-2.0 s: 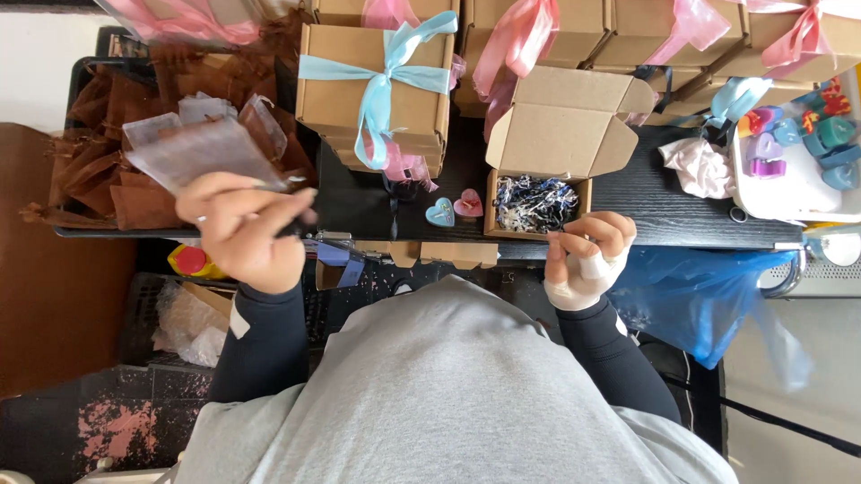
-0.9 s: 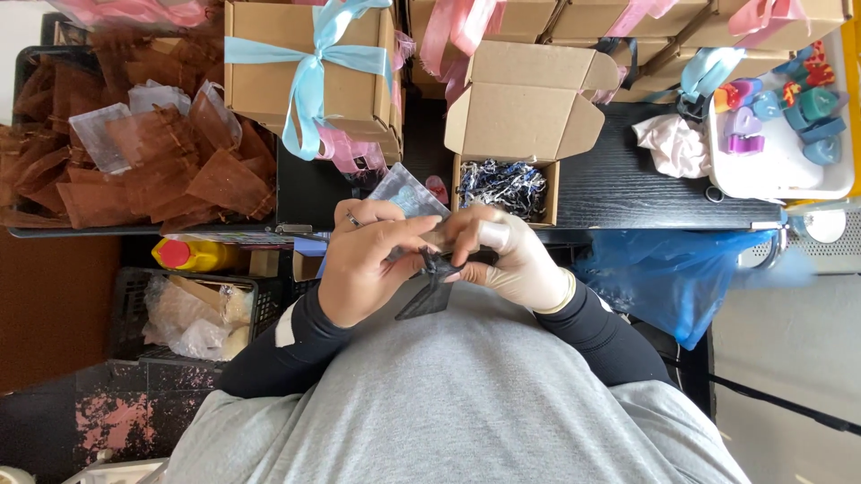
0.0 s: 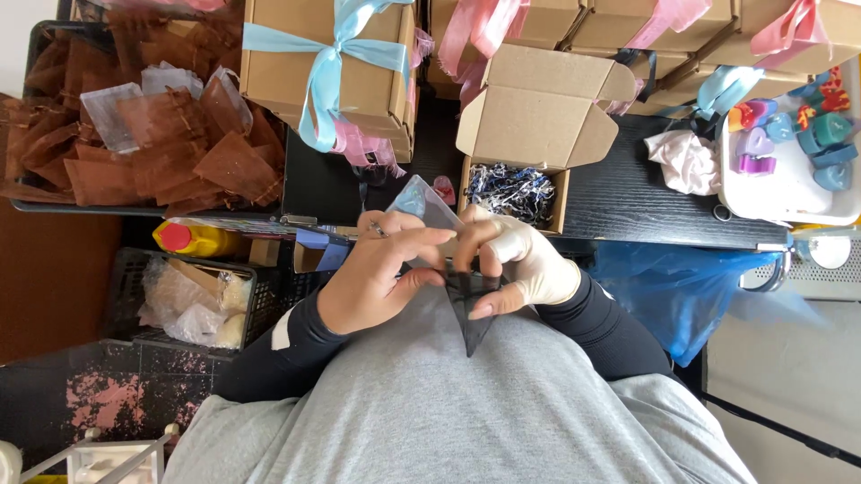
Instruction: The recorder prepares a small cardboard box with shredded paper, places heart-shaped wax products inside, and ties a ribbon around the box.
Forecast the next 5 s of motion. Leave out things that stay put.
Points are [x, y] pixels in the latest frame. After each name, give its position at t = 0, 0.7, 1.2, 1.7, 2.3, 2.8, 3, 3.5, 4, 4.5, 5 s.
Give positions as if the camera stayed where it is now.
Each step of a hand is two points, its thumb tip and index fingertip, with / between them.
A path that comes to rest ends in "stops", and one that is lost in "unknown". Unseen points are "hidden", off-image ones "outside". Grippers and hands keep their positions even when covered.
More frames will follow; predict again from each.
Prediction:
black organza pouch: [471, 298] [437, 290] [432, 284] [411, 272] [410, 277] [451, 259] [463, 251] [477, 230] [486, 248] [460, 240] [512, 253]
white organza pouch: [422, 207] hidden hidden [407, 225] [392, 222] [423, 201] [441, 202] [471, 192] [495, 210] [472, 218] [500, 214]
pink wax heart: [443, 191] [443, 191] [443, 191] [443, 192] [443, 193] [499, 246] [493, 251] [486, 253] [479, 256] [454, 244] [514, 217]
left hand: [441, 278]/[448, 239] [444, 343]/[470, 287] [442, 331]/[473, 262] [424, 296]/[428, 262] [426, 283]/[418, 257] [456, 276]/[451, 232] [469, 277]/[469, 227] [507, 274]/[475, 212] [483, 219]/[490, 215] [432, 170]/[448, 185] [474, 199]/[477, 211]
right hand: [478, 322]/[506, 280] [437, 323]/[453, 296] [456, 319]/[476, 284] [430, 234]/[419, 189] [447, 213]/[440, 171] [485, 290]/[496, 226] [472, 294]/[494, 222] [467, 284]/[488, 238] [501, 258]/[519, 243] [511, 298]/[550, 287] [485, 284]/[501, 231]

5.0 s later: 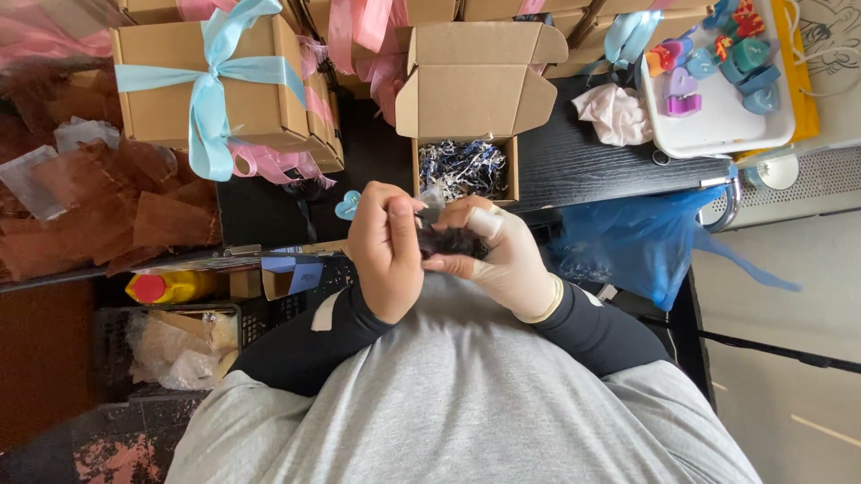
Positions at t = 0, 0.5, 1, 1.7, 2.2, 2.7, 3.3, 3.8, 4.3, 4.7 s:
black organza pouch: [451, 242] [497, 161] [485, 164] [504, 167] [503, 167] [500, 166] [481, 174] stops
white organza pouch: [430, 206] [397, 193] [387, 195] [440, 130] [437, 124] [437, 123] [419, 122] [312, 219] [346, 220] [380, 222]
pink wax heart: [450, 206] [500, 172] [478, 169] hidden hidden hidden [474, 181] stops
blue wax heart: [348, 206] [348, 206] [348, 206] [348, 206] [348, 206] [348, 206] [348, 206] [348, 206] [349, 206] [421, 258]
left hand: [399, 197]/[409, 207] [434, 222]/[433, 213] [431, 225]/[428, 223] [483, 182]/[491, 153] [482, 183]/[483, 159] [479, 175]/[484, 153] [468, 187]/[479, 142] [385, 244]/[342, 202] [371, 217]/[337, 189] [443, 284]/[419, 222]
right hand: [433, 278]/[439, 222] [509, 152]/[509, 136] [489, 155]/[514, 162] [499, 181]/[536, 143] [493, 213]/[511, 202] [495, 206]/[526, 185] [493, 202]/[519, 194] [501, 194]/[521, 182] [493, 199]/[511, 178] [474, 242]/[455, 194]

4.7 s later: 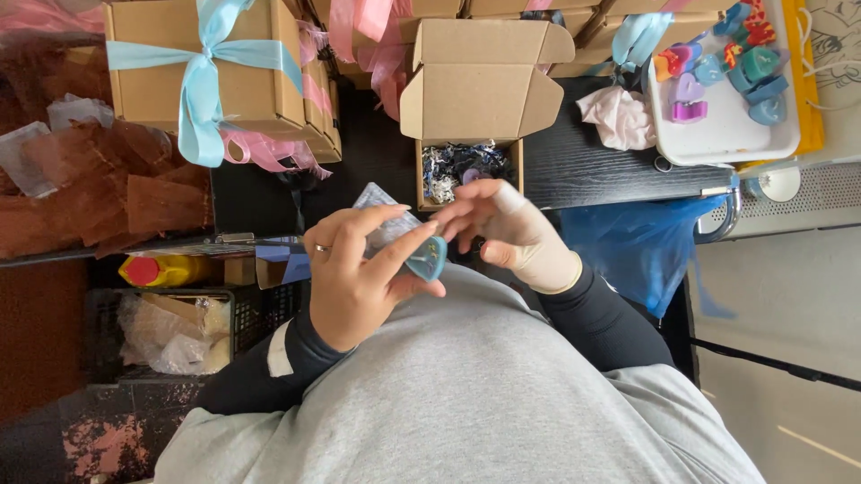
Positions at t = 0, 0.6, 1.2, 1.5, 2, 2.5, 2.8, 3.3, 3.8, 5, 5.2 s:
white organza pouch: [386, 219] [429, 227] [444, 195] [450, 210] [454, 280] [437, 271] [441, 281] [435, 265] [444, 261] [438, 267] [438, 258]
blue wax heart: [426, 258] [484, 247] [480, 241] [498, 250] [525, 250] [476, 261] [499, 280] [477, 299] [472, 260] [433, 277] [428, 271]
left hand: [447, 284]/[425, 221] [433, 272]/[416, 186] [437, 249]/[425, 174] [442, 242]/[420, 202] [427, 248]/[459, 217] [443, 238]/[425, 156] [421, 237]/[400, 147] [442, 317]/[465, 220] [445, 269]/[446, 222] [448, 224]/[453, 235] [434, 219]/[447, 228]
right hand: [481, 244]/[463, 194] [487, 280]/[465, 225] [483, 271]/[459, 220] [507, 279]/[482, 228] [544, 273]/[509, 226] [481, 299]/[457, 253] [508, 315]/[476, 270] [483, 325]/[452, 293] [458, 300]/[474, 232] [455, 286]/[461, 248] [454, 279]/[462, 268]

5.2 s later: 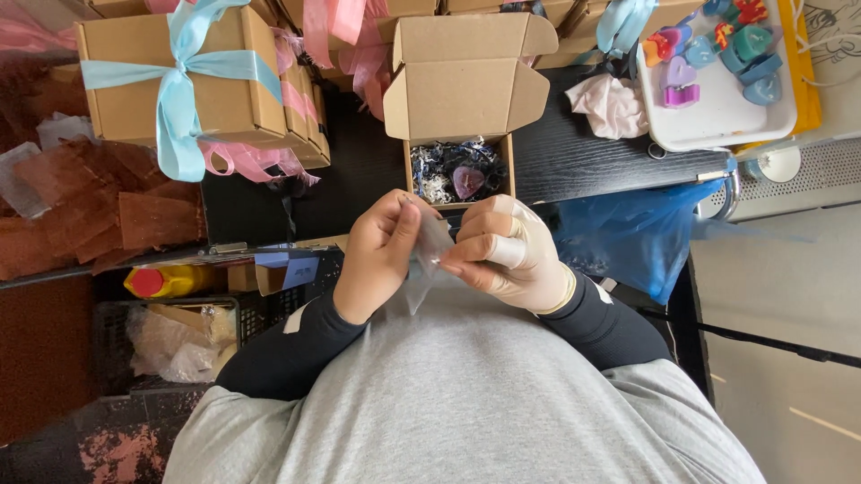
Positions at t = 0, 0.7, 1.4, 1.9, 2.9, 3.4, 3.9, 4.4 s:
small cardboard box: [459, 156] [459, 156] [459, 156] [459, 156] [459, 156] [459, 156] [459, 156] [480, 175]
black organza pouch: [474, 175] [474, 175] [474, 175] [474, 175] [474, 175] [474, 175] [474, 175] [496, 194]
white organza pouch: [426, 253] [403, 252] [434, 225] [440, 174] [441, 169] [440, 174] [439, 177] [446, 192]
pink wax heart: [467, 181] [467, 181] [467, 181] [467, 181] [467, 181] [467, 181] [467, 181] [486, 204]
blue wax heart: [417, 266] [392, 248] [420, 230] [444, 185] [439, 177] [435, 184] [439, 186] [445, 203]
left hand: [421, 214]/[436, 223] [365, 177]/[379, 191] [377, 179]/[384, 190] [424, 191]/[416, 188] [447, 194]/[444, 149] [444, 198]/[431, 170] [438, 211]/[407, 187] [446, 236]/[378, 140]
right hand: [443, 272]/[449, 261] [458, 333]/[449, 297] [437, 227]/[440, 213] [448, 151]/[422, 149] [492, 182]/[487, 167] [488, 215]/[511, 184] [516, 200]/[543, 152] [535, 191]/[553, 119]

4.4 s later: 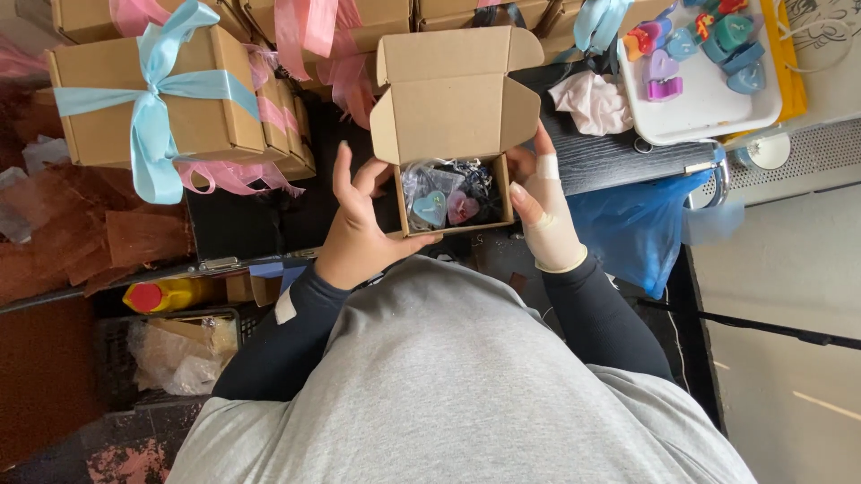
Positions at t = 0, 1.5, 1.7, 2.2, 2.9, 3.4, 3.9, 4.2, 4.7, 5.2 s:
small cardboard box: [453, 179] [442, 223] [430, 232] [427, 207] [413, 163] [393, 165] stops
left hand: [433, 240]/[357, 149] [429, 256]/[358, 159] [411, 245]/[382, 182] [403, 228]/[418, 219] [239, 250]/[236, 246] [76, 237]/outside [155, 206]/[98, 178] [74, 219]/[24, 207] [73, 279]/[69, 275] [36, 261]/[24, 234]
right hand: [515, 191]/[532, 118] [478, 242]/[521, 157] [476, 250]/[501, 182] [479, 234]/[460, 207] [431, 211]/[443, 172] [366, 234]/[360, 216] [349, 241]/[335, 231] [345, 244]/[337, 225] [343, 244]/[340, 229] [342, 248]/[341, 234]

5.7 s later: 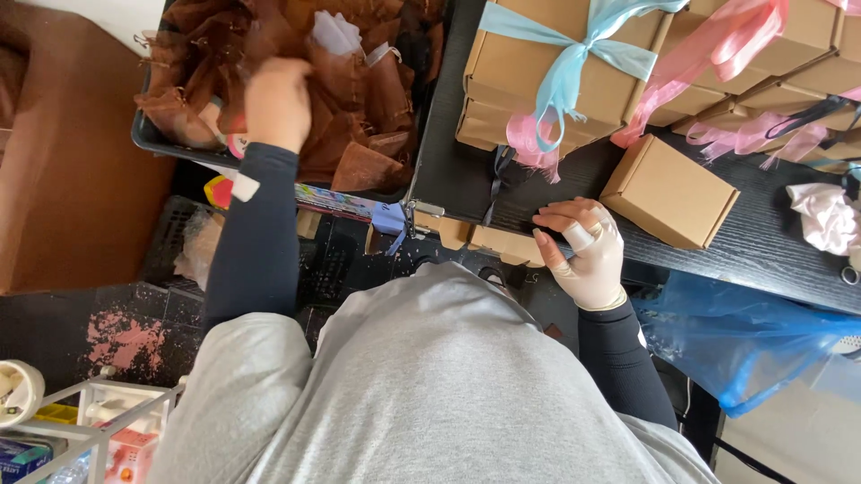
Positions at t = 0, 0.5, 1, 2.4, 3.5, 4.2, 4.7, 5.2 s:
roll of light blue ribbon: hidden hidden [178, 122] [217, 110] [415, 180] [640, 243] [777, 261] [719, 267]
left hand: [298, 80]/[304, 68] [158, 105]/[116, 92] [226, 114]/[238, 105] [219, 128]/[195, 92] [401, 183]/[406, 140] [642, 270]/[653, 199] [633, 225]/[621, 197] [700, 304]/[672, 231]
right hand: [536, 231]/[541, 221] [540, 231]/[543, 221] [536, 231]/[539, 221] [535, 228]/[538, 218] [554, 244]/[558, 229] [644, 272]/[650, 244] [813, 273]/[802, 241] [751, 284]/[739, 241]

